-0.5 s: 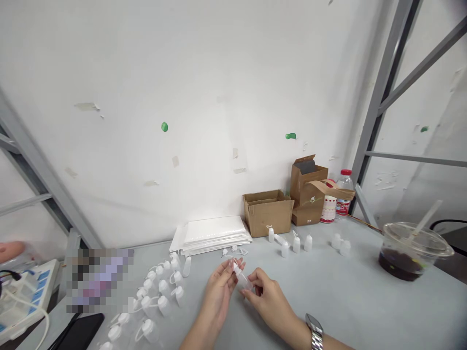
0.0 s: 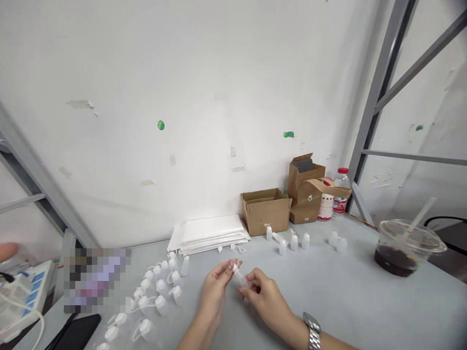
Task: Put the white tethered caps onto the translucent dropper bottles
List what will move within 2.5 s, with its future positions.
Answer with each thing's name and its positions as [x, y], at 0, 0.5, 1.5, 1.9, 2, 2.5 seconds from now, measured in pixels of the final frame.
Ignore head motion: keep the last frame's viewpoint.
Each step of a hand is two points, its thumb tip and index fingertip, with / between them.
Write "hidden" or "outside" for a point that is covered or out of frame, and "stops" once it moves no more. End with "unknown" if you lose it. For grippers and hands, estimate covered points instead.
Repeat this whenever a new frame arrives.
translucent dropper bottle: [241, 278] [241, 275] [244, 269] [243, 269] [243, 270] [238, 268]
white cap tether strap: hidden hidden hidden [230, 278] [229, 277] [226, 263]
right hand: [240, 288]/[247, 286] [243, 283]/[247, 282] [245, 267]/[245, 271] [246, 265]/[243, 274] [244, 272]/[244, 272] [248, 266]/[245, 279]

